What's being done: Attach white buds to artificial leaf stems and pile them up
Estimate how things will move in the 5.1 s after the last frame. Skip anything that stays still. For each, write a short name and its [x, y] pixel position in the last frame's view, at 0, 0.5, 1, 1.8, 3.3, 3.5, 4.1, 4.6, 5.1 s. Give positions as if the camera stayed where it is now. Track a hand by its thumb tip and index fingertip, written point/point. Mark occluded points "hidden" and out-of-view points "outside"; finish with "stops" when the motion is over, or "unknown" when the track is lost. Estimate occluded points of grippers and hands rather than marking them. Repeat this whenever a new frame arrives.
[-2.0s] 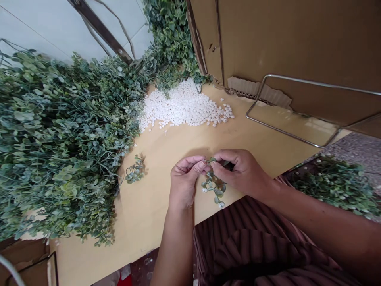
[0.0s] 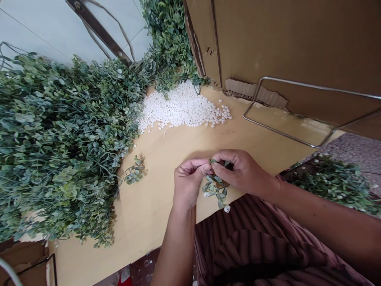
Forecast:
green leaf sprig: [135, 171] [131, 171] [156, 173] [204, 166] [246, 191] [245, 191] [240, 189] stops
small white bud: hidden hidden hidden hidden [183, 142] [189, 145] [205, 156] [199, 156] [205, 153]
left hand: [214, 164]/[208, 162] [147, 171]/[142, 163] [153, 172]/[149, 171] [218, 182]/[223, 179] [181, 143]/[186, 141] [192, 147]/[190, 146] [208, 160]/[204, 156] [202, 156]/[198, 155] [210, 156]/[208, 152]

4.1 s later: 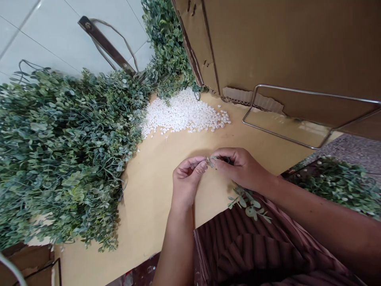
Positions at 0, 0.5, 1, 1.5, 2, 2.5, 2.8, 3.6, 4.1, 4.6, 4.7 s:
left hand: [208, 163]/[205, 159] [203, 159]/[200, 159] [210, 159]/[209, 155] [207, 162]/[208, 159] [210, 165]/[209, 161] [209, 167]/[203, 164] [211, 166]/[205, 163] [214, 164]/[208, 162] [217, 166]/[209, 164] [217, 164]/[210, 161] [215, 163]/[210, 159]
right hand: [212, 161]/[215, 171] [212, 159]/[210, 164] [211, 159]/[209, 163] [211, 161]/[209, 166] [212, 165]/[210, 170] [213, 165]/[212, 169] [214, 165]/[215, 169] stops

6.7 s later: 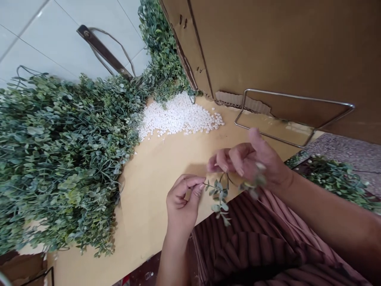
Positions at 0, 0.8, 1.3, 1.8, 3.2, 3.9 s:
green leaf sprig: [227, 191] [220, 183] [218, 174] [223, 179] stops
small white bud: hidden [241, 197] [237, 187] [246, 191] [238, 198] [239, 198]
small white bud: hidden hidden [183, 132] [194, 156] [203, 161] [204, 162]
left hand: [204, 184]/[208, 181] [194, 146]/[194, 143] [182, 135]/[185, 134] [197, 157]/[195, 153] [208, 164]/[203, 158] [209, 163]/[204, 159]
right hand: [238, 132]/[235, 172] [204, 165]/[207, 171] [205, 160]/[208, 166] [204, 164]/[207, 169] [210, 163]/[213, 170] [210, 163]/[214, 170]

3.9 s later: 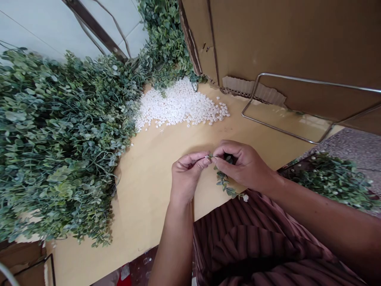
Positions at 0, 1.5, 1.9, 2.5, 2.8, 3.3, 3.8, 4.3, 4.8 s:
green leaf sprig: [226, 177] [224, 176] [223, 175] [220, 172] [221, 173] [220, 162] [216, 160] [219, 166] [220, 171]
small white bud: [245, 198] [243, 196] [241, 194] [237, 195] [237, 196] [228, 185] [210, 182] [225, 193] [224, 200]
small white bud: [208, 157] [209, 156] [210, 156] [206, 153] [209, 155] [214, 141] [225, 138] [229, 147] [228, 153]
left hand: [213, 159]/[207, 154] [214, 157]/[209, 154] [217, 157]/[212, 155] [208, 154]/[206, 151] [213, 156]/[209, 153] [212, 169]/[206, 159] [206, 164]/[209, 164] [218, 158]/[215, 164] [213, 156]/[206, 158]
right hand: [214, 158]/[219, 166] [215, 158]/[217, 165] [216, 157]/[218, 164] [213, 155]/[214, 163] [214, 156]/[215, 165] [217, 146]/[219, 150] [217, 147]/[220, 145] [219, 152]/[222, 151] [220, 158]/[222, 158]

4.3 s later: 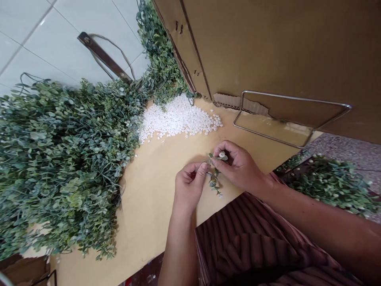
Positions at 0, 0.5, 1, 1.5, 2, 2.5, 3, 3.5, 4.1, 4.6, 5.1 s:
green leaf sprig: [214, 172] [215, 177] [211, 181] [207, 181] [213, 181] [214, 176] [212, 177] [212, 172] stops
small white bud: [220, 197] [220, 203] [219, 210] [209, 210] [219, 209] [214, 207] [212, 200] [209, 193] stops
small white bud: [222, 154] [221, 160] [220, 166] [225, 165] [226, 163] [231, 160] [225, 164] stops
small white bud: hidden hidden hidden hidden hidden [176, 137] [200, 162] [205, 163] stops
left hand: [212, 164]/[211, 170] [207, 163]/[202, 165] [205, 162]/[201, 167] [206, 161]/[204, 166] [175, 135]/[175, 133] [179, 137]/[177, 137] [206, 164]/[200, 159] [206, 166]/[204, 162] stops
right hand: [213, 159]/[216, 158] [214, 164]/[216, 165] [208, 168]/[215, 167] [208, 165]/[205, 167] [208, 163]/[214, 173] [211, 159]/[219, 169] [209, 165]/[212, 172] [212, 164]/[212, 169] stops

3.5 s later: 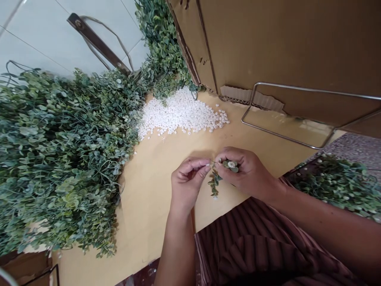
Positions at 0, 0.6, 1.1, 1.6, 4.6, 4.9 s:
green leaf sprig: hidden hidden hidden hidden [135, 161] [193, 166]
left hand: [212, 168]/[210, 163] [215, 168]/[210, 163] [213, 167]/[208, 161] [214, 166]/[211, 162] [116, 152]/[116, 156] [193, 164]/[183, 160]
right hand: [218, 165]/[218, 171] [219, 164]/[219, 171] [219, 165]/[221, 171] [218, 165]/[221, 172] [228, 202]/[224, 193] [194, 176]/[192, 165]

